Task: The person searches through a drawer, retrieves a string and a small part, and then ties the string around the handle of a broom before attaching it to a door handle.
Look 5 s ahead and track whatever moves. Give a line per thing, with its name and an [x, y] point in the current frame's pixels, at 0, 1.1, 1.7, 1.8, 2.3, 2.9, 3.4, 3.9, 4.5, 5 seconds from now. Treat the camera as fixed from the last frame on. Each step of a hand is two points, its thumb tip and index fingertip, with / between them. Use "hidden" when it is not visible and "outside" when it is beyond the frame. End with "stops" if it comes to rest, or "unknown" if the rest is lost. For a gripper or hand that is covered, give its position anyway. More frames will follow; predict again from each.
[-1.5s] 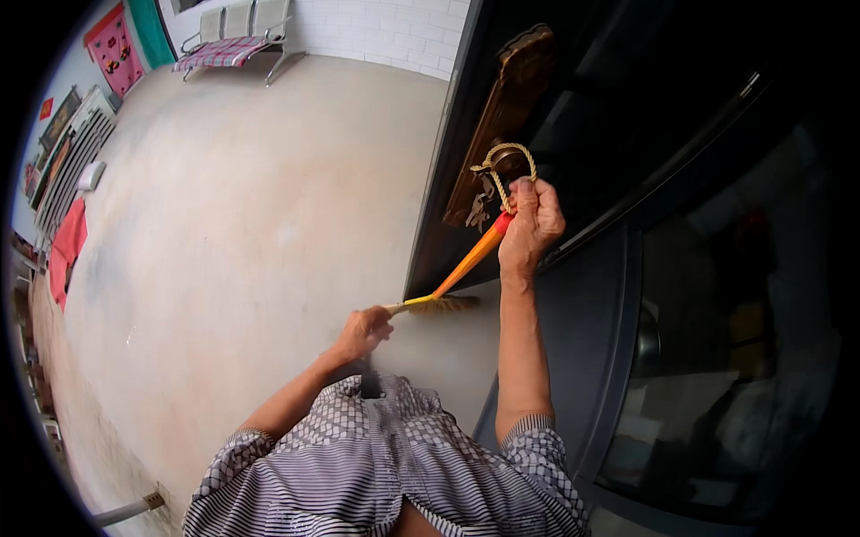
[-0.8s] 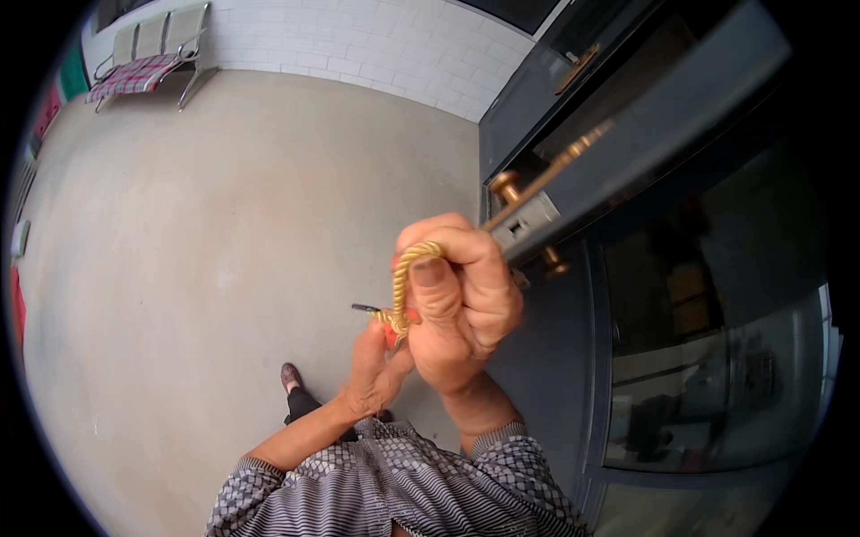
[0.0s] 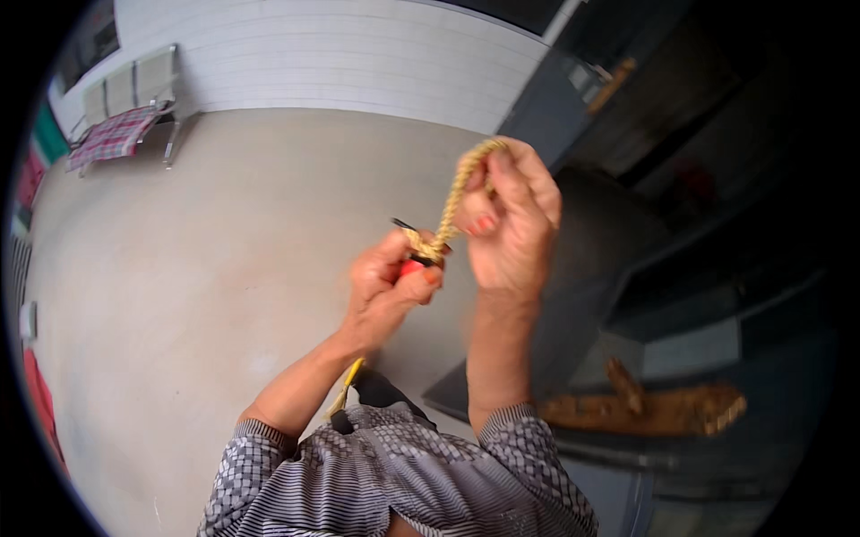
orange-handled straw broom with rope loop: [408, 273] [307, 121] [462, 102] [496, 103] [580, 120] [604, 144] [613, 162] [575, 171] [589, 190] [589, 190]
left hand: [441, 274]/[443, 260] [411, 113]/[419, 110] [522, 103]/[523, 107] [553, 106]/[553, 110] [616, 119]/[615, 122] [629, 152]/[629, 154] [637, 163]/[642, 167] [631, 184]/[631, 185] [572, 178]/[573, 181] [507, 184]/[504, 187]
right hand: [506, 152]/[484, 160] [478, 67]/[473, 75] [577, 110]/[573, 112] [600, 110]/[596, 114] [643, 117]/[646, 125] [650, 139]/[653, 141] [666, 157]/[667, 160] [626, 213]/[630, 217] [475, 266]/[474, 268] [459, 270]/[457, 274]

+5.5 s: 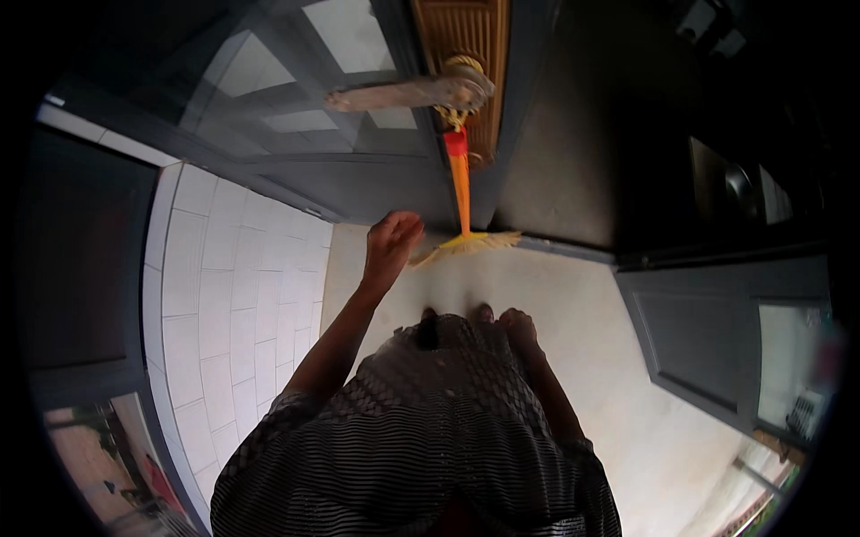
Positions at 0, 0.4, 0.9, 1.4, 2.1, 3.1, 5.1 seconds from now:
orange-handled straw broom with rope loop: [461, 188] [457, 204] [455, 217] [455, 262] [412, 273] [306, 306] [193, 83]
left hand: [418, 225]/[418, 219] [467, 145]/[440, 126] [454, 163]/[448, 159] [471, 145]/[479, 149] [380, 144]/[386, 136] [282, 237]/[292, 237] unknown
right hand: [497, 319]/[502, 320] [495, 310]/[498, 310] [490, 139]/[481, 133] [494, 105]/[499, 104] [335, 125]/[333, 117] [208, 221]/[197, 213] unknown

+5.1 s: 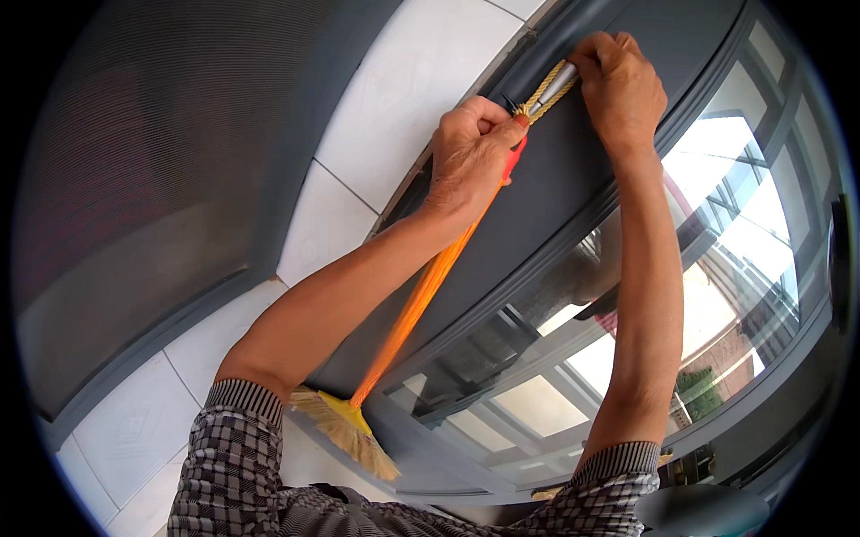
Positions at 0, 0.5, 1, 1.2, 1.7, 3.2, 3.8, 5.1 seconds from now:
orange-handled straw broom with rope loop: [430, 282] [400, 298] [377, 347] [374, 355] [381, 317] [350, 348] stops
left hand: [528, 118]/[519, 133] [508, 127]/[499, 136] [450, 225]/[443, 225] [411, 278]/[403, 276] [370, 359]/[361, 350] [336, 396]/[323, 382] [318, 513]/[310, 508] outside
right hand: [586, 57]/[589, 57] [581, 88]/[576, 59] [517, 300]/[503, 277] [443, 410]/[437, 394] [366, 484]/[367, 477] [321, 491]/[334, 481] [346, 531]/[347, 522] outside

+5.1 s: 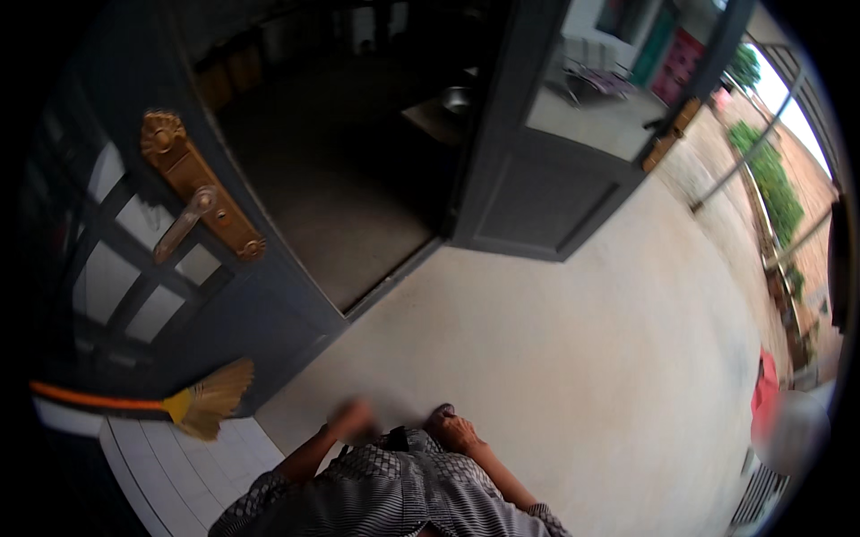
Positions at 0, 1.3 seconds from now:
left hand: [372, 415]/[364, 408] [389, 416]/[382, 415]
right hand: [433, 430]/[437, 422] [517, 436]/[517, 428]

